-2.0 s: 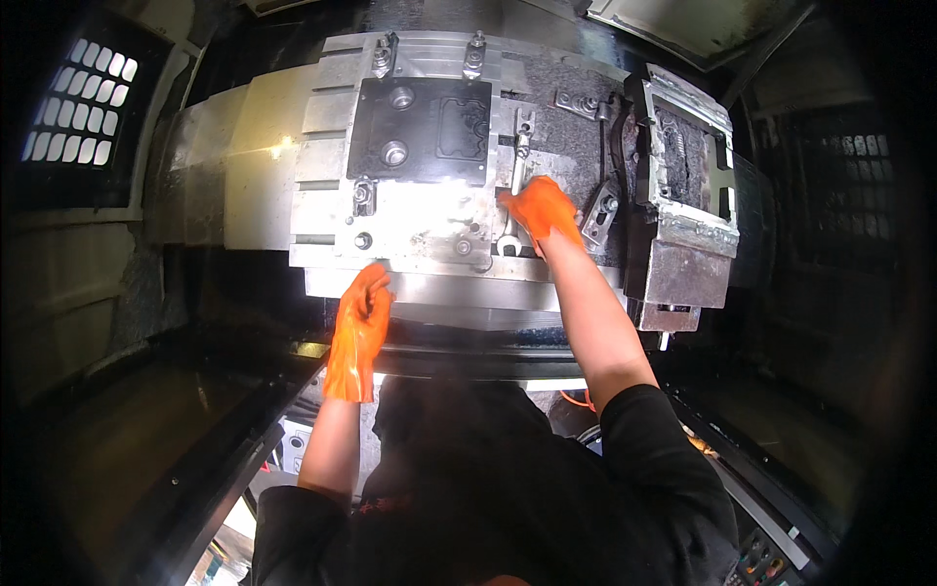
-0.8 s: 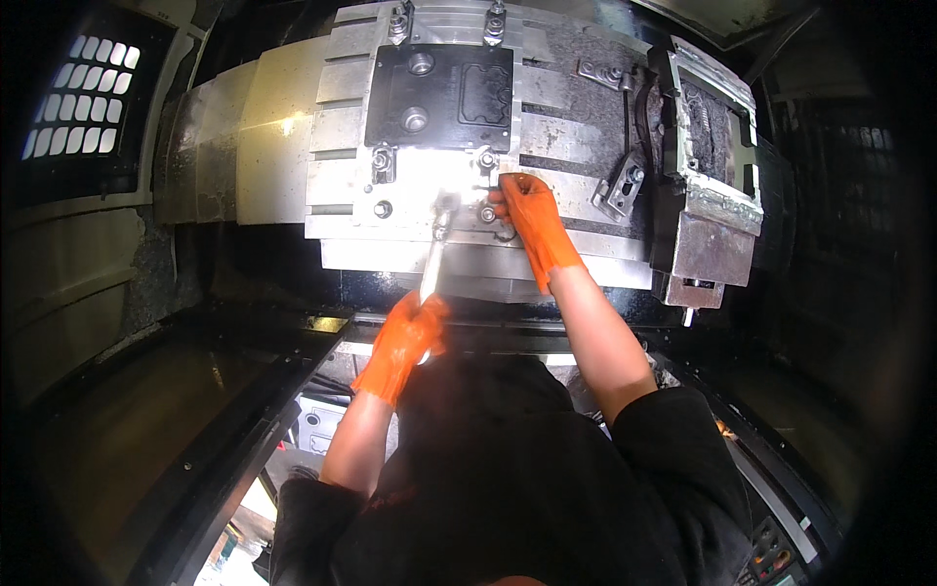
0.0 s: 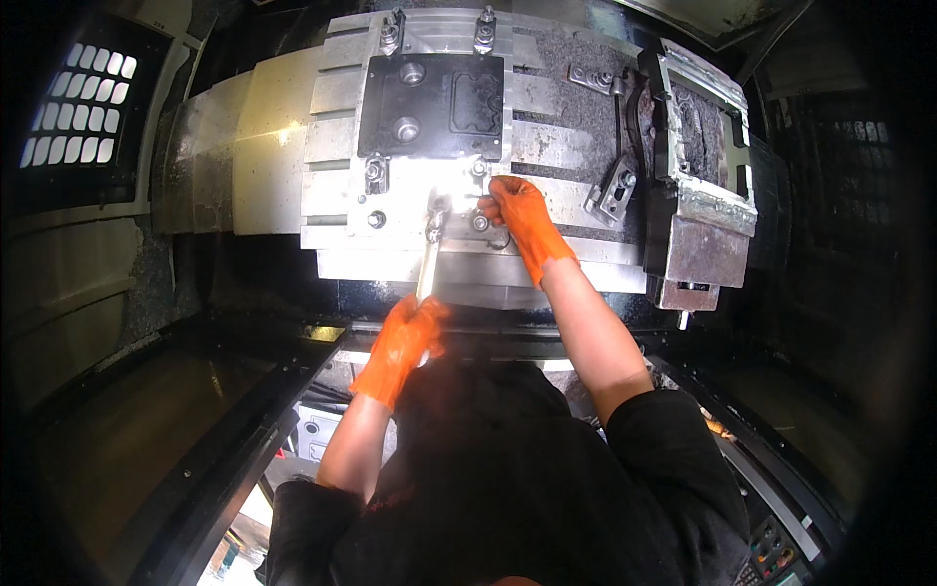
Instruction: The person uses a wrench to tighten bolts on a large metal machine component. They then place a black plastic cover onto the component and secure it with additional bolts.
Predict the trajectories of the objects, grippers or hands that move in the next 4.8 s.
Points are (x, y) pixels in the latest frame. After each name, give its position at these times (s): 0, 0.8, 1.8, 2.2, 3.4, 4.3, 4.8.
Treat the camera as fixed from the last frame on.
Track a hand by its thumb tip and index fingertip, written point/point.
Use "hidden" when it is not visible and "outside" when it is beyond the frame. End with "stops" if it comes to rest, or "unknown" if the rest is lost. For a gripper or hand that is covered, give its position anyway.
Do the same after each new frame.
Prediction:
silver open-ended wrench: (427, 272) (426, 271) (446, 105) (442, 105) (507, 93) (469, 211) (539, 189)
left hand: (435, 296)/(440, 314) (433, 294)/(440, 307) (453, 117)/(458, 133) (444, 119)/(451, 135) (521, 104)/(523, 120) (470, 234)/(461, 246) (488, 245)/(482, 223)
right hand: (491, 179)/(486, 186) (491, 181)/(487, 186) (486, 193)/(488, 195) (489, 189)/(487, 194) (489, 189)/(485, 194) (515, 180)/(531, 159) (541, 160)/(517, 172)

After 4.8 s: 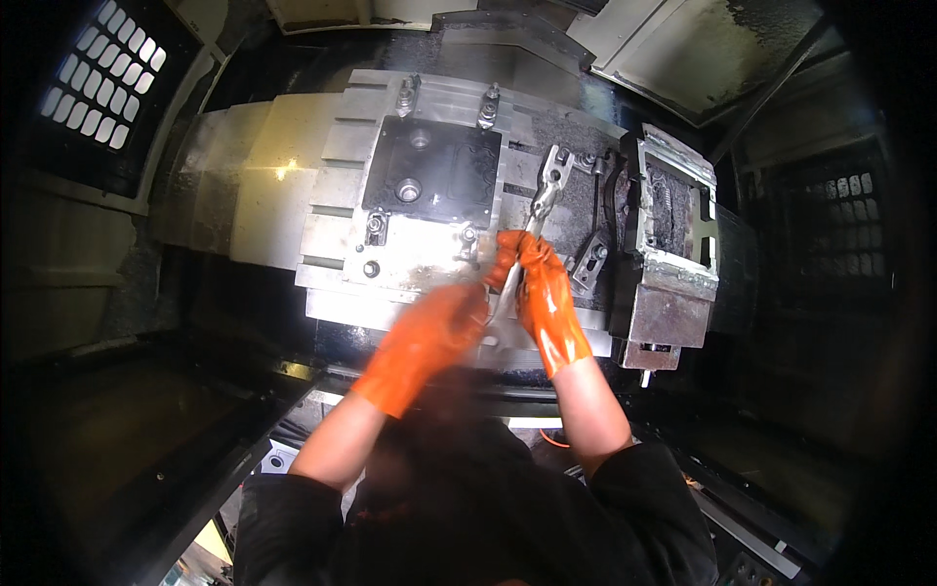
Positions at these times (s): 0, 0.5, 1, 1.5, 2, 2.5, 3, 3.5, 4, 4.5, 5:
silver open-ended wrench: (521, 258) (505, 316) (513, 239) (539, 185) (542, 174) (544, 166) (458, 162) (455, 299) (451, 263) (381, 310) (447, 221)
left hand: (472, 304)/(468, 284) (452, 321)/(470, 286) (487, 287)/(478, 255) (312, 238)/(297, 232) stops
right hand: (526, 232)/(503, 241) (497, 329)/(506, 319) (504, 244)/(483, 242) (531, 172)/(524, 202) (530, 162)/(535, 192) (533, 159)/(538, 180) (454, 149)/(439, 156) (460, 304)/(466, 327) (448, 259)/(465, 291) (372, 308)/(361, 330) (440, 223)/(435, 252)

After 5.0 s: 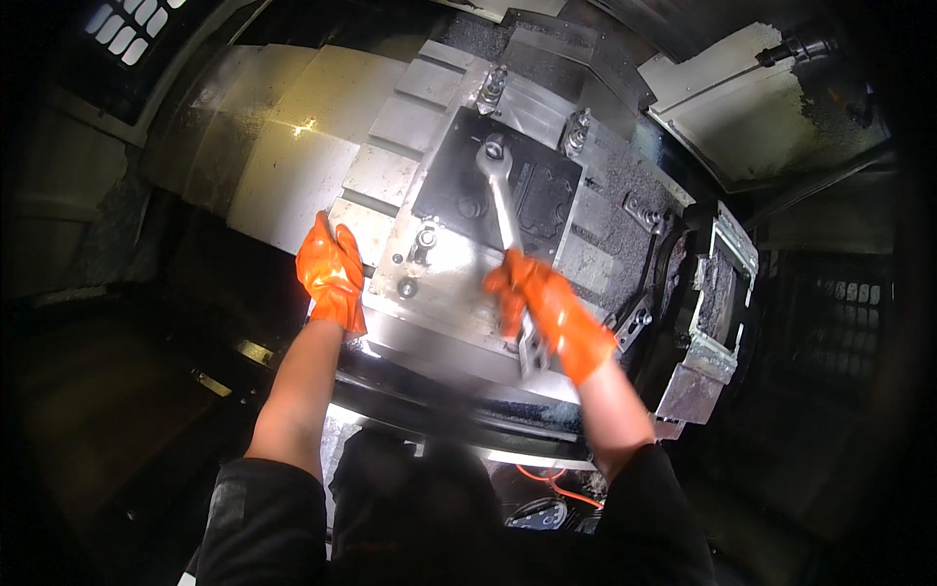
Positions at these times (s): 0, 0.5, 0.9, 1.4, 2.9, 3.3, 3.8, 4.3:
silver open-ended wrench: (514, 255) (540, 165) (530, 166) (443, 154) (456, 337) (464, 335) (422, 344) (521, 361)
right hand: (509, 258)/(488, 285) (537, 154)/(532, 186) (526, 159)/(511, 188) (442, 139)/(416, 146) (451, 314)/(429, 338) (472, 325)/(430, 315) (420, 343)/(391, 345) (518, 367)/(495, 382)

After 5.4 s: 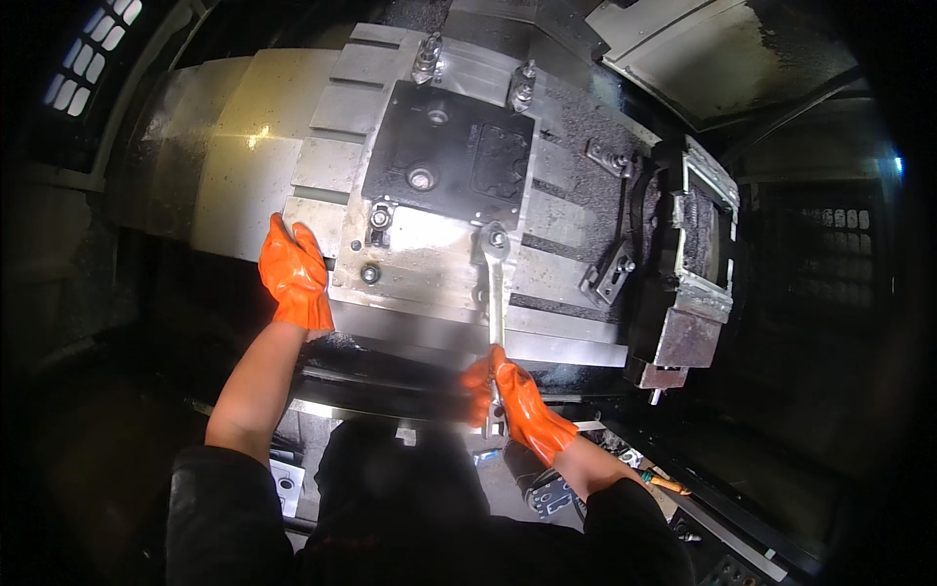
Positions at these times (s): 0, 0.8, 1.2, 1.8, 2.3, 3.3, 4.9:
silver open-ended wrench: (496, 337) (481, 141) (473, 130) (461, 139) (455, 322) (457, 302) (556, 166)
right hand: (504, 353)/(468, 380) (488, 137)/(485, 179) (481, 130)/(482, 169) (467, 135)/(459, 169) (469, 331)/(465, 363) (461, 318)/(463, 353) (560, 171)/(552, 188)

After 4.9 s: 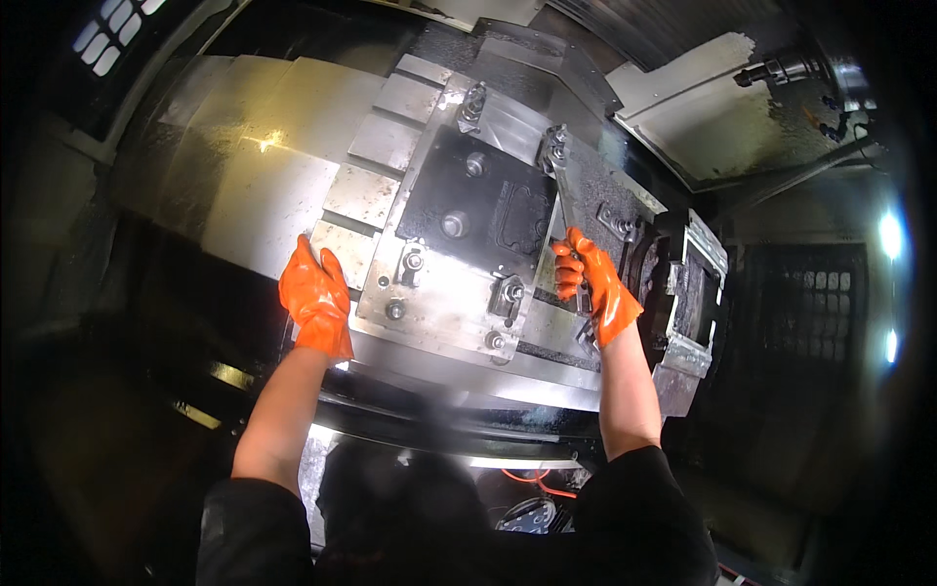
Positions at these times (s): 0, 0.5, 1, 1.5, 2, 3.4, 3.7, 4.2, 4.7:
silver open-ended wrench: (570, 227) (484, 362) (463, 341) (463, 340) (559, 236) (491, 187) (483, 189) (501, 365) (522, 382)
right hand: (573, 233)/(563, 247) (522, 361)/(515, 391) (471, 356)/(472, 389) (477, 357)/(477, 393) (568, 242)/(544, 269) (492, 195)/(477, 224) (488, 202)/(475, 222) (513, 371)/(492, 392) (519, 387)/(501, 407)

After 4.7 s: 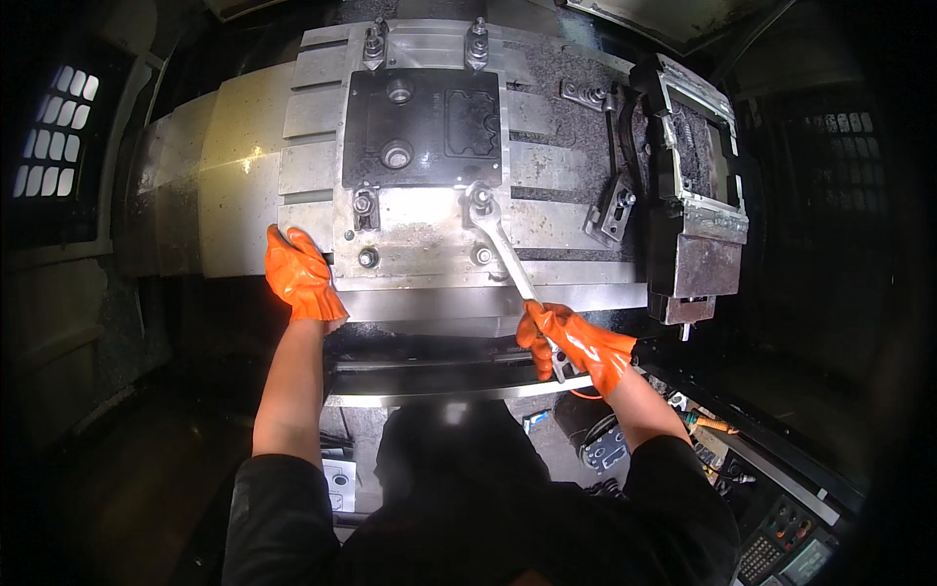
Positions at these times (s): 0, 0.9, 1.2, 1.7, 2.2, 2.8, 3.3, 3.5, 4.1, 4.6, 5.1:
silver open-ended wrench: (527, 293) (504, 296) (503, 292) (503, 297) (532, 298) (448, 119) (453, 113) stops
yellow air blow gun with long nozzle and orange hose: (712, 423) (712, 423) (712, 423) (712, 423) (712, 423) (712, 423) (712, 423) (708, 413) (682, 478) (623, 542) (617, 533)
left hand: (294, 229)/(276, 227) (301, 232)/(279, 227) (302, 232)/(282, 227) (301, 231)/(280, 227) (292, 231)/(272, 228) (291, 225)/(275, 223) (274, 249)/(280, 242) (350, 323)/(357, 320) (305, 384)/(334, 345) (281, 399)/(304, 341) (316, 388)/(312, 354)
right hand: (527, 299)/(519, 326) (515, 314)/(504, 353) (518, 321)/(505, 346) (502, 325)/(505, 346) (532, 316)/(517, 339) (505, 133)/(492, 107) (642, 409)/(632, 421) (670, 389)/(663, 393) (638, 445)/(618, 422) (623, 502)/(615, 489) (617, 497)/(622, 487)

